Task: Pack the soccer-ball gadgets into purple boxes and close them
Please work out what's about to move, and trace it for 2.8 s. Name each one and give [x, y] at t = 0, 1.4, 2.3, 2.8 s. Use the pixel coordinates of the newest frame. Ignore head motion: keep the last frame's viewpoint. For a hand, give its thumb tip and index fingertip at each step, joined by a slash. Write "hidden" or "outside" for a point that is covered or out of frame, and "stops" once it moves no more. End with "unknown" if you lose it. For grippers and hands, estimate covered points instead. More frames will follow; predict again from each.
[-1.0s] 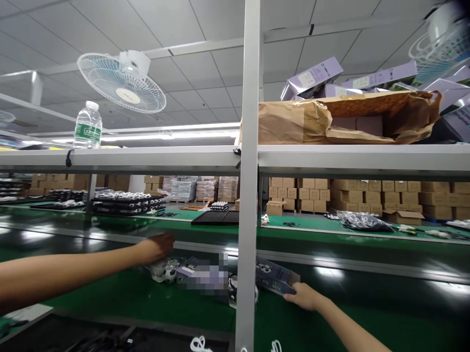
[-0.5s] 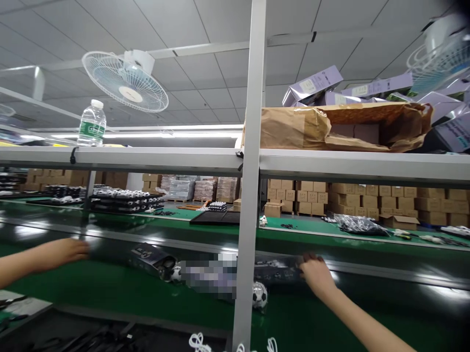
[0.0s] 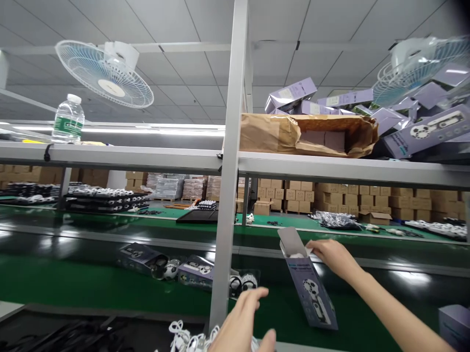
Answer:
purple gadget box with open flap: [311, 287] [420, 346] outside outside
right hand: [316, 251]/[308, 252] [394, 280]/[421, 257] unknown

